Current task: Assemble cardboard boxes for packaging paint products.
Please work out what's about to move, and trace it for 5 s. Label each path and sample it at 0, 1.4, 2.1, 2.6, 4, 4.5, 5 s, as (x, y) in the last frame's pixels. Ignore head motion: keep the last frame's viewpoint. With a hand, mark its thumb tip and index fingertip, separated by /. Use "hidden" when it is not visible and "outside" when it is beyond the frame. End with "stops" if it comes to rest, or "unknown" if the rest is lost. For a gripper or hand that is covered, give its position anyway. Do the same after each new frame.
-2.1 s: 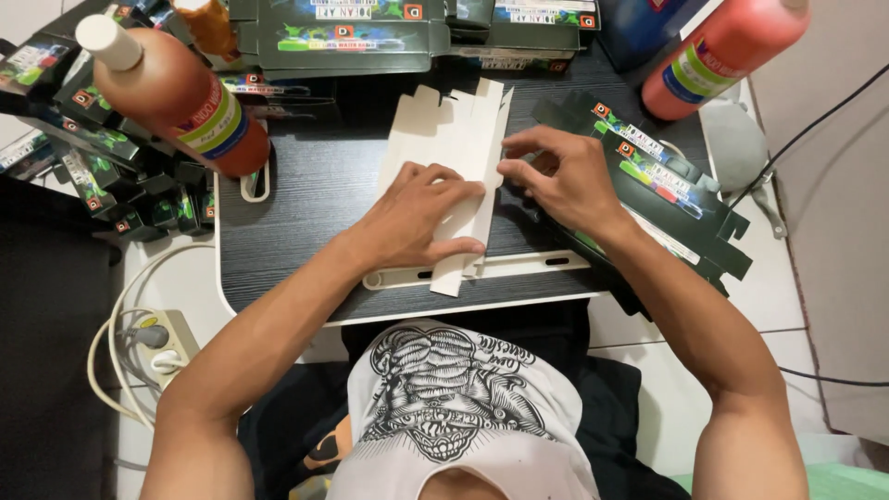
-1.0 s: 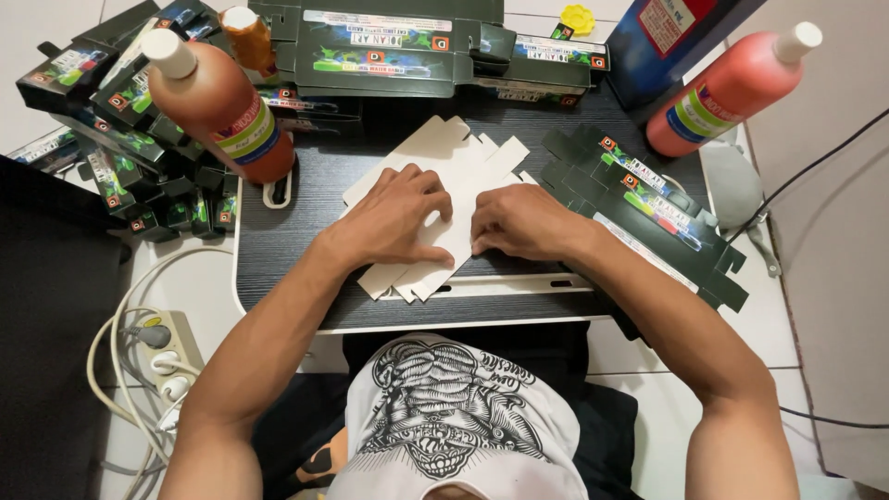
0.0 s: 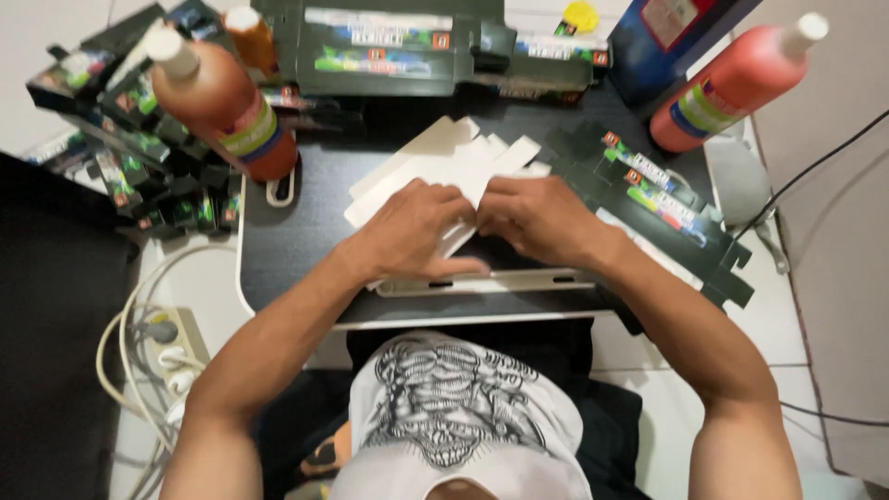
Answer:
dark green printed cardboard box blank with white inside: (444, 197) (453, 218) (454, 212) (450, 207) (450, 221) stops
left hand: (488, 273)/(469, 227) (434, 151)/(416, 182) (449, 190)/(436, 170) (438, 188)/(425, 165) (412, 187)/(412, 176) (441, 217)/(434, 202) (474, 252)/(443, 197)
right hand: (480, 226)/(490, 224) (499, 163)/(516, 151) (500, 159)/(515, 149) (499, 159)/(518, 138) (476, 161)/(485, 171) (472, 205)/(463, 184) (474, 228)/(445, 184)

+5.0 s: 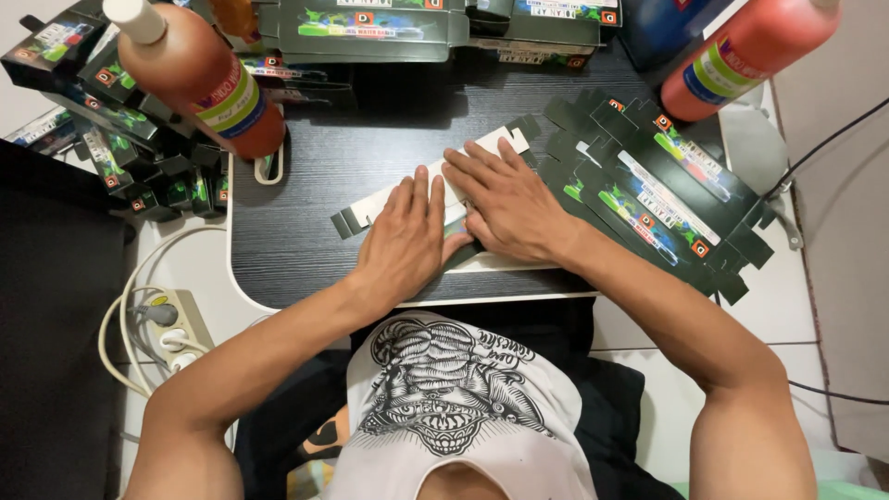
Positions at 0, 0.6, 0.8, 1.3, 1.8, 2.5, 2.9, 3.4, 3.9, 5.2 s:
left hand: (472, 238)/(438, 181) (467, 235)/(417, 185) (464, 240)/(410, 188) (400, 191)/(403, 193) (428, 205)/(407, 159) (398, 179)/(404, 189) (429, 211)/(415, 208) (462, 237)/(440, 184) (471, 237)/(440, 185) (460, 239)/(420, 201)
right hand: (472, 213)/(440, 167) (470, 204)/(464, 155) (478, 196)/(464, 155) (492, 189)/(475, 136) (490, 183)/(464, 125) (481, 161)/(485, 166) (496, 201)/(484, 181) (490, 210)/(452, 181) (489, 212)/(459, 167) (489, 215)/(492, 185)

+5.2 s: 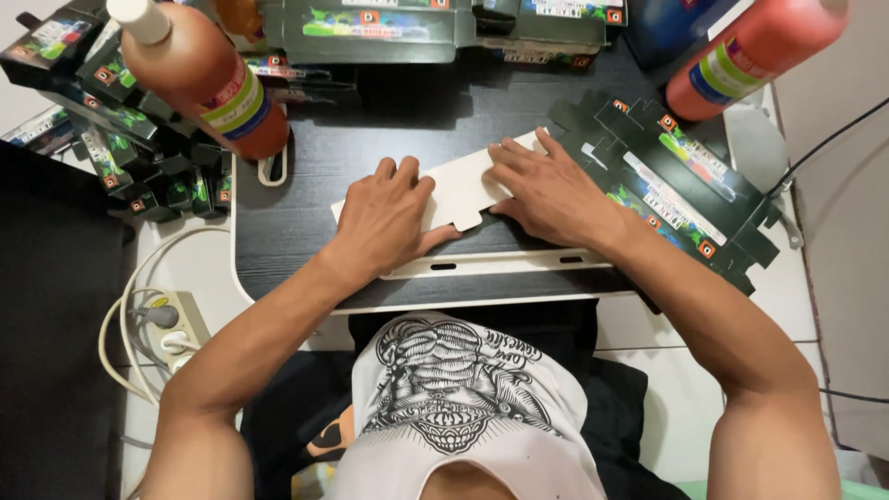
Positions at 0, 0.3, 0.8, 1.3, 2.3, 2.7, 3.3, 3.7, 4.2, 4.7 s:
dark green printed cardboard box blank with white inside: (451, 189) (454, 186) (452, 192) (446, 193) (441, 200) (440, 197) (448, 188) (440, 165) (446, 180) (447, 170)
left hand: (460, 233)/(420, 194) (449, 215)/(432, 208) (430, 190)/(439, 156) (450, 189)/(421, 161) (409, 218)/(365, 159) (395, 221)/(363, 167) (416, 218)/(393, 177) (397, 168)/(376, 141) (405, 179)/(374, 124) (465, 245)/(454, 222)
right hand: (490, 209)/(493, 179) (492, 195)/(499, 186) (473, 169)/(477, 141) (452, 184)/(480, 140) (477, 189)/(495, 142) (495, 178)/(501, 135) (496, 154)/(522, 129) (499, 172)/(523, 139) (523, 203)/(502, 198) (508, 216)/(512, 207)

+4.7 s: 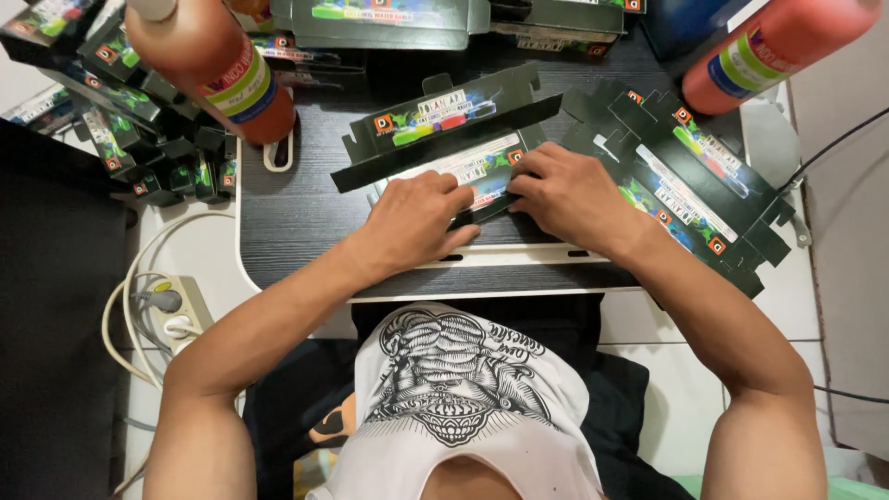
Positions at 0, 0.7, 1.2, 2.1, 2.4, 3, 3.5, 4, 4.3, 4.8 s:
dark green printed cardboard box blank with white inside: (456, 153) (456, 148) (458, 150) (456, 151) (452, 149) (452, 156) (452, 162) (460, 149) (488, 137) (487, 168)
left hand: (473, 230)/(462, 207) (467, 222)/(464, 214) (451, 225)/(444, 202) (462, 237)/(447, 190) (447, 213)/(447, 195) (443, 190)/(423, 162) (415, 222)/(390, 163) (435, 215)/(425, 169) (436, 176)/(438, 158) (429, 153)/(442, 121)
right hand: (517, 202)/(521, 192) (504, 200)/(516, 197) (500, 204)/(519, 180) (505, 203)/(522, 189) (505, 193)/(522, 176) (491, 180)/(502, 147) (507, 190)/(519, 147) (507, 179)/(522, 142) (551, 161)/(582, 67) (540, 136)/(552, 121)

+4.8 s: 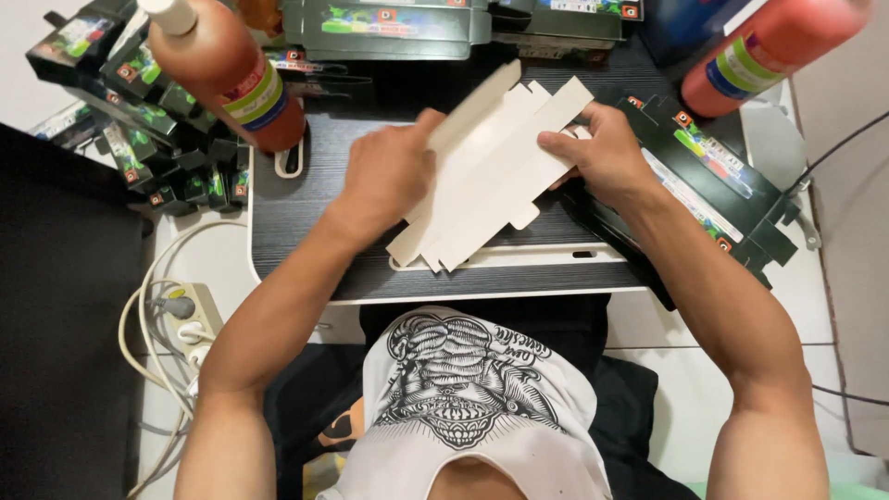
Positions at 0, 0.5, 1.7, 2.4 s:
dark green printed cardboard box blank with white inside: (483, 169) (481, 190) (479, 150) (493, 159)
left hand: (426, 156)/(438, 124) (488, 191)/(471, 152) (472, 159)/(485, 146) (480, 186)/(486, 185)
right hand: (535, 137)/(547, 123) (522, 146)/(527, 129) (548, 104)/(521, 121) (515, 117)/(553, 91)

